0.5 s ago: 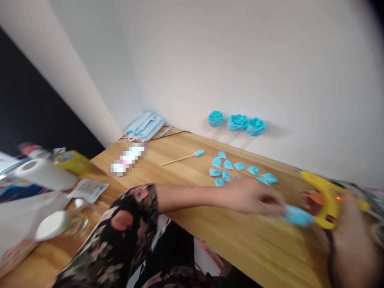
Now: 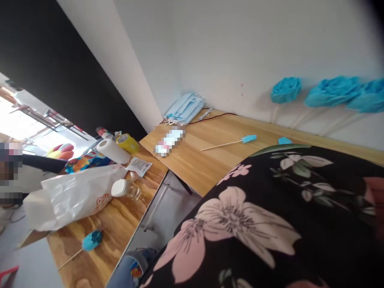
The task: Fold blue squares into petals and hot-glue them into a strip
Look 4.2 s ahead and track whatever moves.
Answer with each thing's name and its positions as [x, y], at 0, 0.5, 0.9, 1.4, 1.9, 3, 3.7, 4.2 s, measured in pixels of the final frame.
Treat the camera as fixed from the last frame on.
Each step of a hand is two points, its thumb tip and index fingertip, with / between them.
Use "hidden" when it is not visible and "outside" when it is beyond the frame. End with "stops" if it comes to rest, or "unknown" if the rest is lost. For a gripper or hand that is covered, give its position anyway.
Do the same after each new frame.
folded blue petal: outside outside [353, 194] [360, 190] [351, 181] [349, 177] [346, 173] [345, 173]

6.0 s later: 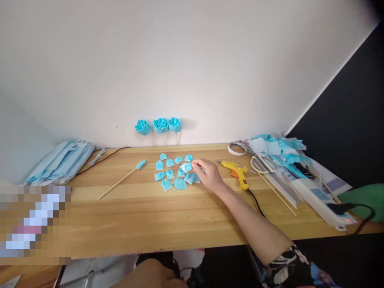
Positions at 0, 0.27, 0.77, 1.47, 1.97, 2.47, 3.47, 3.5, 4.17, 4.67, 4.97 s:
left hand: [175, 280]/[177, 284] [164, 274]/[166, 265] unknown
right hand: [194, 164]/[192, 170] [195, 163]/[193, 168] [195, 163]/[193, 168] [193, 164]/[192, 171] [190, 164]/[186, 170] [188, 167]/[188, 172] [188, 170]/[184, 159] stops

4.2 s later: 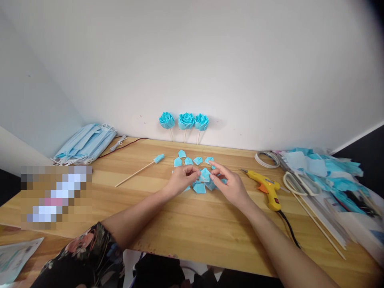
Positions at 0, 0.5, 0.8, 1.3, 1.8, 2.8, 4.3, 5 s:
folded blue petal: [205, 175] [206, 174] [206, 174] [206, 174] [209, 179] [197, 161] [197, 161] [201, 167]
folded blue petal: hidden hidden hidden hidden hidden [218, 185] hidden [211, 179]
left hand: [202, 173]/[199, 179] [201, 169]/[195, 179] [202, 170]/[197, 179] [204, 174]/[200, 178] [204, 176]/[199, 184] [196, 165]/[192, 171] [196, 164]/[194, 170] [198, 170]/[197, 175]
right hand: [212, 175]/[207, 162] [214, 175]/[208, 162] [214, 174]/[209, 161] [214, 174]/[209, 161] [213, 174]/[209, 162] [232, 163]/[228, 162] [203, 186]/[197, 184] [214, 176]/[214, 176]

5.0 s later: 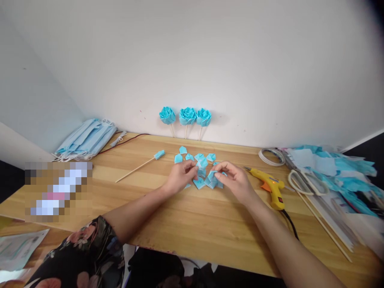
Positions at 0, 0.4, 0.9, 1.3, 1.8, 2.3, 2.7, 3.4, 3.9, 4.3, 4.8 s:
folded blue petal: [202, 164] [198, 159] [201, 160] [211, 172] [212, 175] stops
folded blue petal: [212, 177] [217, 169] [209, 183] [220, 182] hidden hidden hidden hidden hidden hidden hidden
left hand: [199, 167]/[197, 172] [196, 163]/[193, 169] [197, 164]/[195, 171] [206, 174]/[203, 181] [207, 176]/[204, 183] [206, 176]/[203, 182] stops
right hand: [215, 174]/[215, 174] [219, 167]/[215, 162] [209, 175]/[206, 178] [224, 165]/[215, 164] [217, 169]/[215, 176] [217, 168]/[216, 177] [219, 168]/[219, 180] [219, 168]/[220, 183] [219, 170]/[225, 185] [221, 169]/[225, 184] [218, 171]/[220, 182]

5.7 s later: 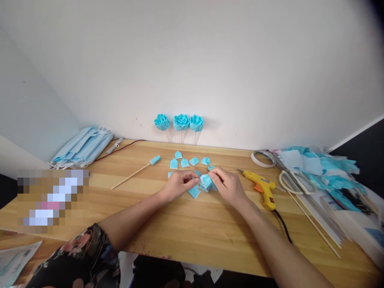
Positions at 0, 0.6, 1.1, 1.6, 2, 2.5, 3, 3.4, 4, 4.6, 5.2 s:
folded blue petal: [205, 181] [201, 174] [201, 173] [204, 180] [204, 179] [201, 171] [201, 173] [207, 170] [208, 197] stops
folded blue petal: [178, 154] [178, 154] [178, 154] [178, 154] [178, 154] [178, 154] [178, 154] [178, 154] [178, 154] [190, 161] [208, 172]
left hand: [199, 180]/[199, 183] [198, 176]/[194, 180] [199, 177]/[196, 181] [199, 183]/[194, 187] [200, 180]/[197, 183] [197, 173]/[193, 177] [200, 176]/[195, 179] [195, 171]/[193, 174] [175, 153]/[176, 155] [180, 155]/[178, 155] [205, 171]/[200, 177]
right hand: [211, 173]/[210, 179] [207, 175]/[207, 181] [207, 174]/[210, 182] [209, 173]/[209, 180] [210, 171]/[213, 181] [205, 176]/[207, 182] [205, 176]/[210, 183] [211, 172]/[215, 180] [215, 174]/[218, 185] [209, 176]/[214, 187] [216, 169]/[211, 176]

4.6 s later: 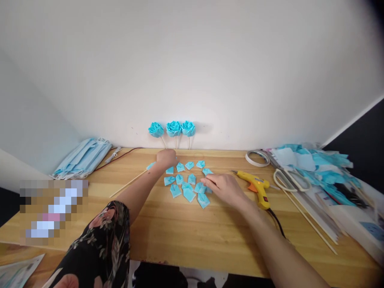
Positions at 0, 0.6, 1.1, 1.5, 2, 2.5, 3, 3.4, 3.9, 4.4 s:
folded blue petal: [183, 166] [199, 175] [200, 176] [203, 172] [209, 164] [193, 166] [184, 162] [186, 166] [200, 159] [191, 165]
left hand: [176, 161]/[174, 160] [196, 175]/[193, 181] [198, 179]/[196, 180] [188, 171]/[187, 177] [178, 162]/[179, 170] [187, 171]/[188, 170] [186, 171]/[185, 167] [184, 170]/[183, 172] [168, 159]/[170, 162] [167, 167]/[167, 169]
right hand: [202, 179]/[208, 189] [206, 172]/[204, 179] [204, 174]/[206, 181] [209, 168]/[209, 174] [216, 162]/[217, 160] [198, 163]/[198, 162] [190, 159]/[192, 160] [193, 162]/[192, 163] [204, 152]/[205, 156] [196, 158]/[197, 161]

